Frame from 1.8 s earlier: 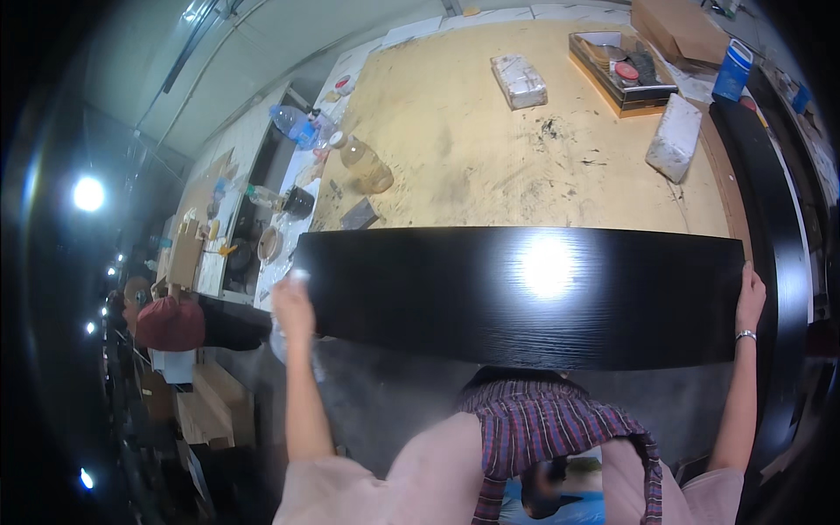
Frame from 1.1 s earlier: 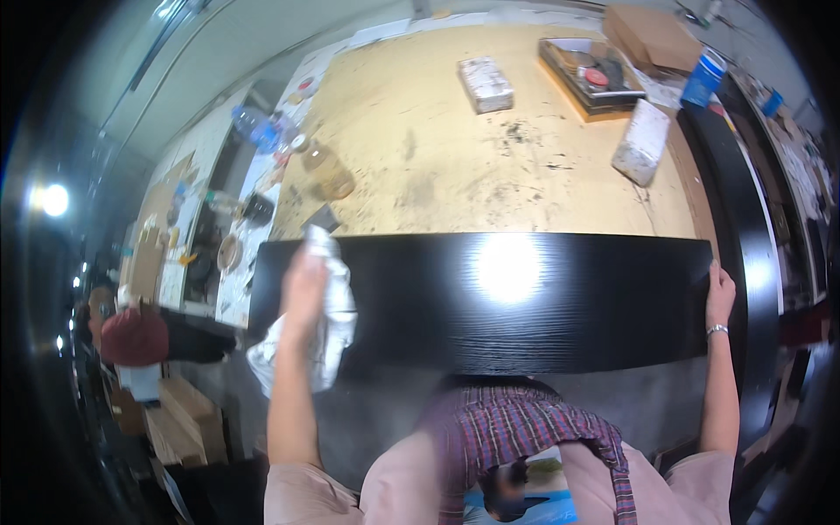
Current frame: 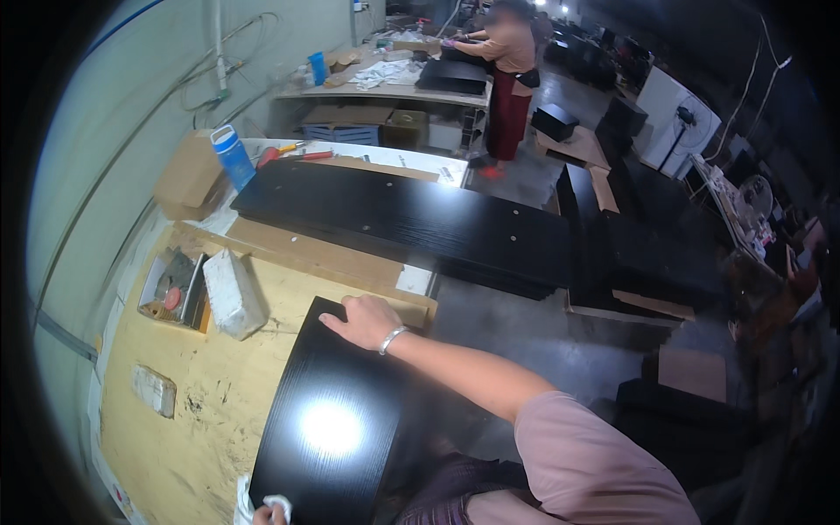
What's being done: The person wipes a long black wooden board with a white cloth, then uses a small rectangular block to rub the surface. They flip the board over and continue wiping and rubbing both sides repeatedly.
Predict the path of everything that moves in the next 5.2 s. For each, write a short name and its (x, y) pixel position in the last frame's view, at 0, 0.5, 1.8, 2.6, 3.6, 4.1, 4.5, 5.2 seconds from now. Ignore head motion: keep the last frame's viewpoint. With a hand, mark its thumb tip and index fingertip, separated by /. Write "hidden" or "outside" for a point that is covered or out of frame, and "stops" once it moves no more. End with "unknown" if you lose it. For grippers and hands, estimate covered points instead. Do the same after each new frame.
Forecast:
stained white cloth: (252, 505) (248, 515) (250, 494) (277, 492) (282, 372) (271, 404) (272, 394) outside
left hand: (289, 519)/(280, 499) outside/(290, 519) outside/(315, 523) (349, 487)/(342, 475) (360, 324)/(334, 298) (326, 373)/(308, 347) (319, 363)/(313, 338) outside
right hand: (324, 318)/(354, 318) (329, 309)/(357, 305) (319, 322)/(349, 321) (323, 319)/(350, 318) (338, 284)/(357, 307) (329, 296)/(360, 318) (330, 301)/(357, 316) (349, 280)/(375, 285)

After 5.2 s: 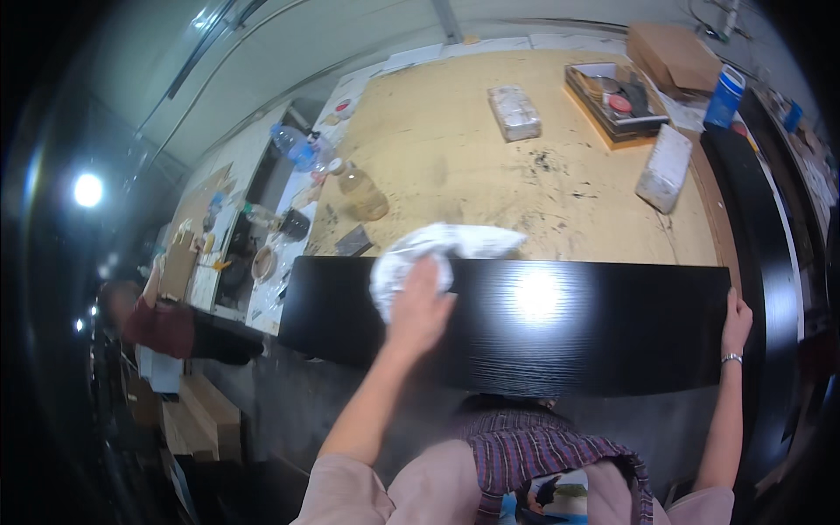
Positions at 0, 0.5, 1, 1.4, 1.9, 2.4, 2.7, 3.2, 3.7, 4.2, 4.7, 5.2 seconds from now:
long black wooden board: (514, 327) (514, 327) (514, 327) (510, 309) (510, 326) (501, 322) (505, 353) (567, 361) (737, 319) (751, 262) (773, 256) (773, 256)
stained white cloth: (427, 256) (313, 340) (320, 380) (410, 403) (424, 427) (419, 420) (457, 430) (486, 435) (694, 376) (686, 374) (687, 380) (692, 380)
left hand: (444, 298)/(430, 264) (387, 338)/(388, 321) (277, 367)/(271, 357) (377, 366)/(392, 376) (393, 397)/(397, 413) (407, 387)/(418, 385) (448, 397)/(462, 401) (500, 400)/(492, 422) (726, 330)/(716, 334) (705, 328)/(700, 333) (702, 338)/(697, 337) (688, 440)/(692, 423)
right hand: (731, 287)/(728, 311) (735, 284)/(734, 308) (728, 281)/(735, 281) (575, 399)/(578, 336) (598, 397)/(576, 366) (621, 386)/(621, 381) (576, 425)/(599, 412) (683, 424)/(673, 437) (787, 367)/(779, 389) (791, 300)/(788, 309) unknown

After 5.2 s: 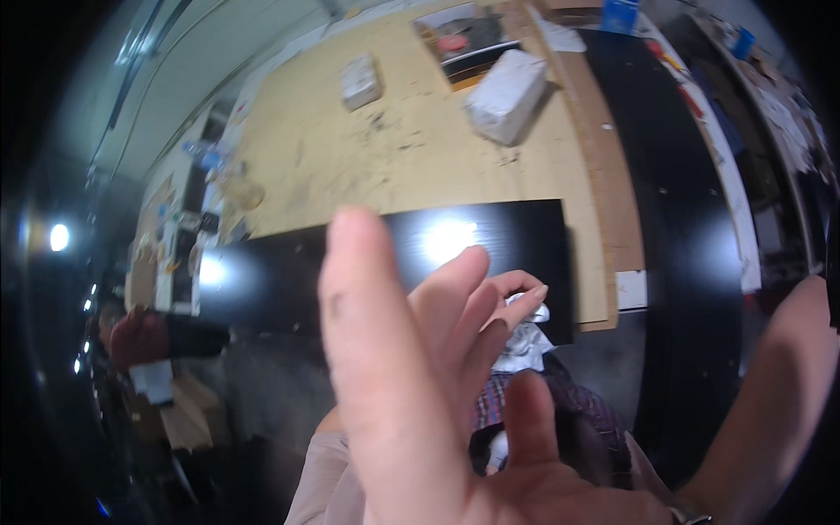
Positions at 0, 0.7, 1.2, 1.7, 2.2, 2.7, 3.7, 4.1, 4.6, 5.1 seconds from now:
stained white cloth: (522, 339) (341, 306) (355, 307) (354, 298) (472, 324) (492, 299) (303, 300) (319, 303) (342, 312) (521, 322)
left hand: (515, 412)/(524, 392) (338, 274)/(336, 255) (362, 264)/(356, 229) (389, 271)/(394, 243) (520, 282)/(527, 250) (535, 272)/(543, 225) (333, 254)/(344, 235) (319, 248)/(338, 231) (379, 278)/(393, 261) (542, 349)/(575, 332)
right hand: (481, 399)/(456, 385) (549, 210)/(575, 205) (593, 230)/(606, 256) (592, 233)/(602, 260) (581, 240)/(586, 266) (581, 244)/(577, 267) (589, 240)/(593, 262) (586, 243)/(589, 266) (578, 238)/(581, 268) (573, 242)/(578, 263)

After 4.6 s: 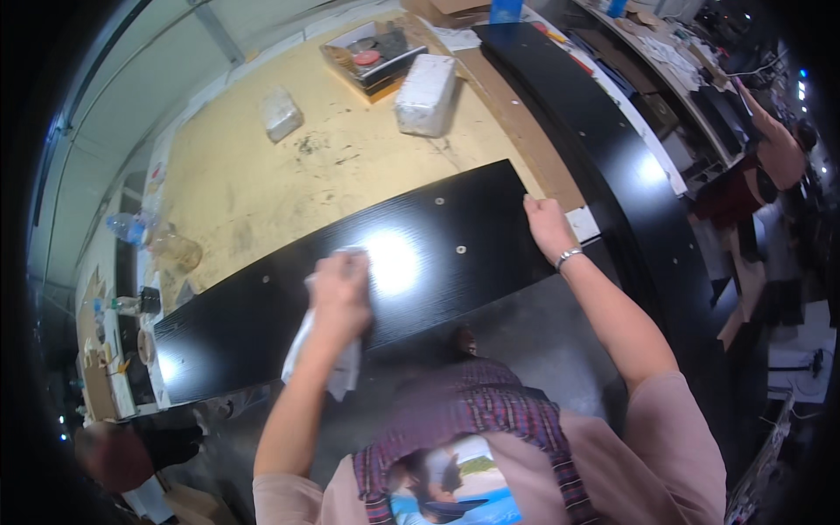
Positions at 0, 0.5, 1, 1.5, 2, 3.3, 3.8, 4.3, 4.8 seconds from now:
stained white cloth: (328, 335) (509, 274) (350, 345) (259, 420) (183, 396) (177, 392) (182, 381) (179, 377) (191, 375)
left hand: (356, 286)/(366, 263) (537, 290)/(559, 264) (347, 361)/(355, 328) (295, 331)/(282, 307) (175, 357)/(168, 347) (146, 371)/(151, 369) (153, 369)/(150, 368) (143, 376)/(147, 372) (167, 371)/(177, 356)
right hand: (523, 195)/(533, 222) (520, 200)/(529, 218) (528, 198)/(545, 212) (539, 186)/(549, 203) (432, 178)/(447, 171) (167, 323)/(170, 327) (170, 353)/(168, 345) (164, 327)/(165, 316) (167, 318)/(168, 315)

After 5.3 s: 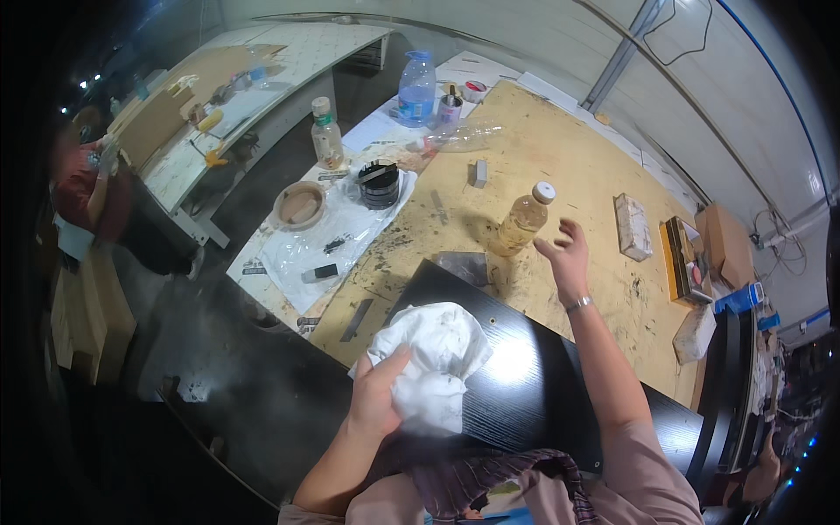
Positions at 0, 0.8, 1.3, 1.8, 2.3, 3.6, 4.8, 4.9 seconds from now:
stained white cloth: (430, 357) (441, 343) (443, 342) (400, 337) (403, 331) (402, 343) (384, 319) (385, 320)
white-capped bottle of yellow liquid: (522, 222) (525, 266) (552, 255) (515, 239) (514, 228) stops
left hand: (405, 346)/(414, 318) (435, 293)/(452, 287) (439, 293)/(459, 290) (358, 306)/(375, 292) (479, 356)/(496, 325) (442, 407)/(451, 367) (430, 329)/(417, 309) (433, 331)/(419, 310)
right hand: (536, 239)/(557, 222) (476, 282)/(482, 267) (491, 277)/(496, 270) (505, 224)/(507, 215) (517, 229)/(530, 217) (543, 320)/(550, 344) stops

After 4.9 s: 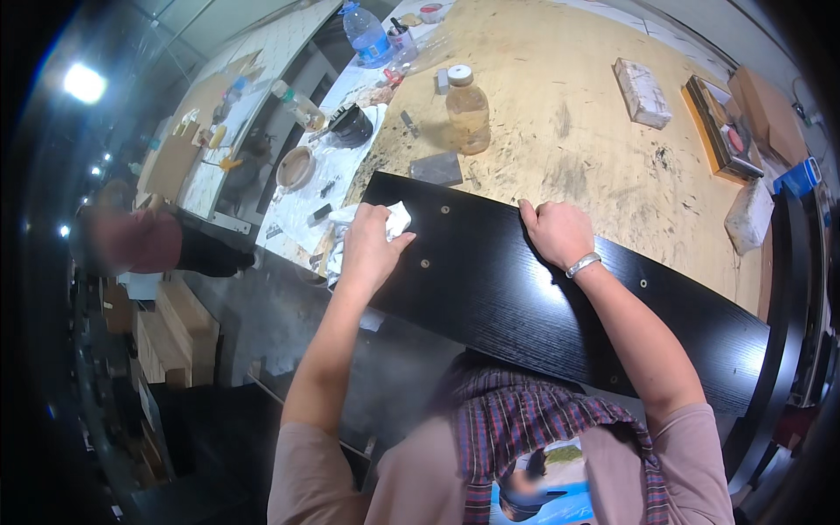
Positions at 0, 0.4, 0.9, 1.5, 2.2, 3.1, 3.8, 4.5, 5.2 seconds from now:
stained white cloth: (357, 234) (360, 230) (300, 265) (375, 311) (362, 267) (428, 244) (598, 302) (711, 327) (740, 346)
left hand: (407, 235)/(388, 218) (443, 226)/(424, 204) (284, 284)/(289, 286) (431, 336)/(430, 302) (385, 271)/(380, 241) (536, 288)/(539, 238) (637, 403)/(671, 370) (698, 413)/(721, 404) (712, 413)/(732, 410)
right hand: (522, 202)/(547, 231) (520, 203)/(544, 231) (522, 203)/(546, 230) (524, 201)/(548, 228) (522, 204)/(546, 229) (535, 202)/(541, 218) (686, 387)/(696, 375) (733, 406)/(732, 399) (732, 400)/(732, 389)

